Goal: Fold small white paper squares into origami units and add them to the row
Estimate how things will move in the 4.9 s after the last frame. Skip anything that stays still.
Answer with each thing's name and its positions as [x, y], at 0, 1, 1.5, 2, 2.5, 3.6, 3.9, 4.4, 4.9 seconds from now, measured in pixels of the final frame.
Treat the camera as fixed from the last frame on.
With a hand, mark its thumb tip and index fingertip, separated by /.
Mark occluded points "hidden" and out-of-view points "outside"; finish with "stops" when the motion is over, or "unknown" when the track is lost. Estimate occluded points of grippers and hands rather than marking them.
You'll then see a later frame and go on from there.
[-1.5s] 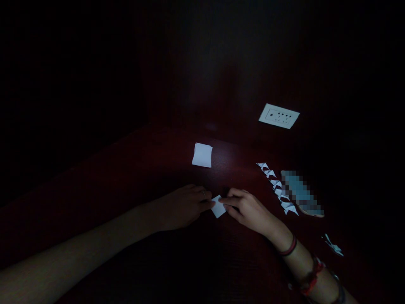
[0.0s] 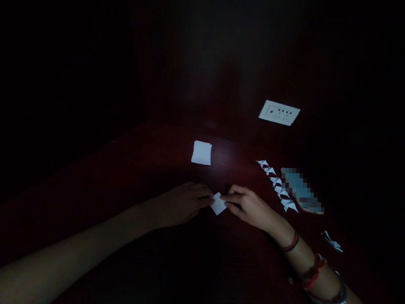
right hand: [228, 205]/[218, 201] [228, 205]/[219, 199] [229, 207]/[221, 201] [230, 206]/[222, 203] [227, 206]/[222, 205] [224, 193]/[222, 197] [224, 196]/[224, 199] [224, 195]/[223, 198] [229, 194]/[222, 194]

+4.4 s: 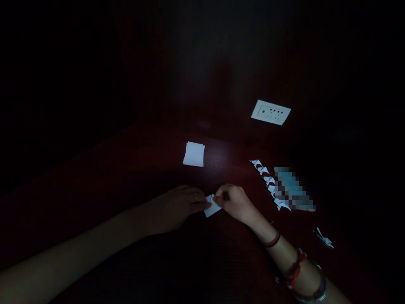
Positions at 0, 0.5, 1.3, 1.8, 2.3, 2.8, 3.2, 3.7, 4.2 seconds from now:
right hand: [216, 198]/[216, 201] [222, 197]/[214, 198] [217, 195]/[215, 199] [217, 196]/[215, 198] [225, 205]/[213, 207] [227, 208]/[211, 208] [227, 207]/[211, 208] [230, 204]/[214, 208] [229, 205]/[213, 204]

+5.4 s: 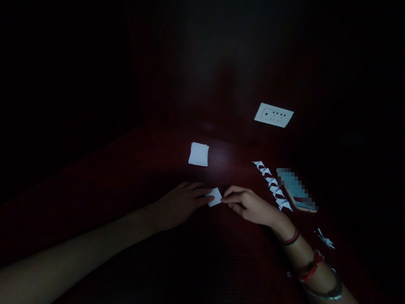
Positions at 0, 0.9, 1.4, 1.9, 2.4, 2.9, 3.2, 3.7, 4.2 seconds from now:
left hand: [194, 203]/[215, 199] [197, 207]/[220, 204] [197, 206]/[219, 205] [197, 206]/[219, 205] [195, 205]/[220, 205] [199, 205]/[217, 201] [199, 205]/[217, 200] [195, 213]/[218, 205] [194, 214]/[217, 207]
right hand: [232, 205]/[218, 204] [223, 198]/[219, 191] [224, 197]/[222, 199] [224, 198]/[218, 200] [228, 202]/[218, 206] [229, 204]/[217, 204] [230, 204]/[218, 205] [229, 207]/[217, 205] [227, 204]/[215, 206]

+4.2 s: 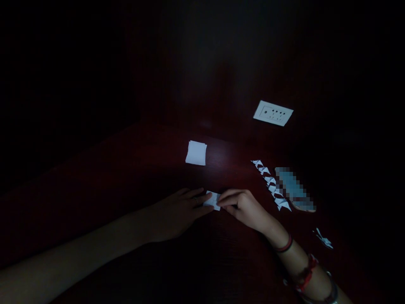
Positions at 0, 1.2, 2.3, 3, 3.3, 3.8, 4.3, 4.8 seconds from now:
left hand: [191, 216]/[215, 209] [196, 209]/[216, 203] [194, 211]/[216, 205] stops
right hand: [225, 206]/[213, 209] [228, 207]/[215, 206] [230, 207]/[219, 208] [231, 207]/[219, 207] [229, 211]/[218, 213] [230, 216]/[218, 219] stops

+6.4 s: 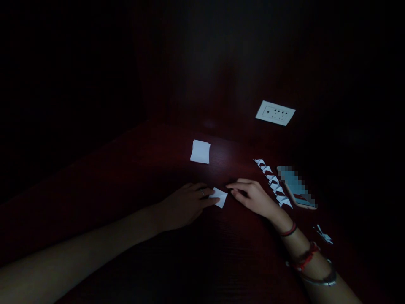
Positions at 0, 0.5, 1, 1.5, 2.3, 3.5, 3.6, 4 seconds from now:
right hand: [234, 191]/[225, 187] [230, 204]/[221, 196] [229, 206]/[220, 203] stops

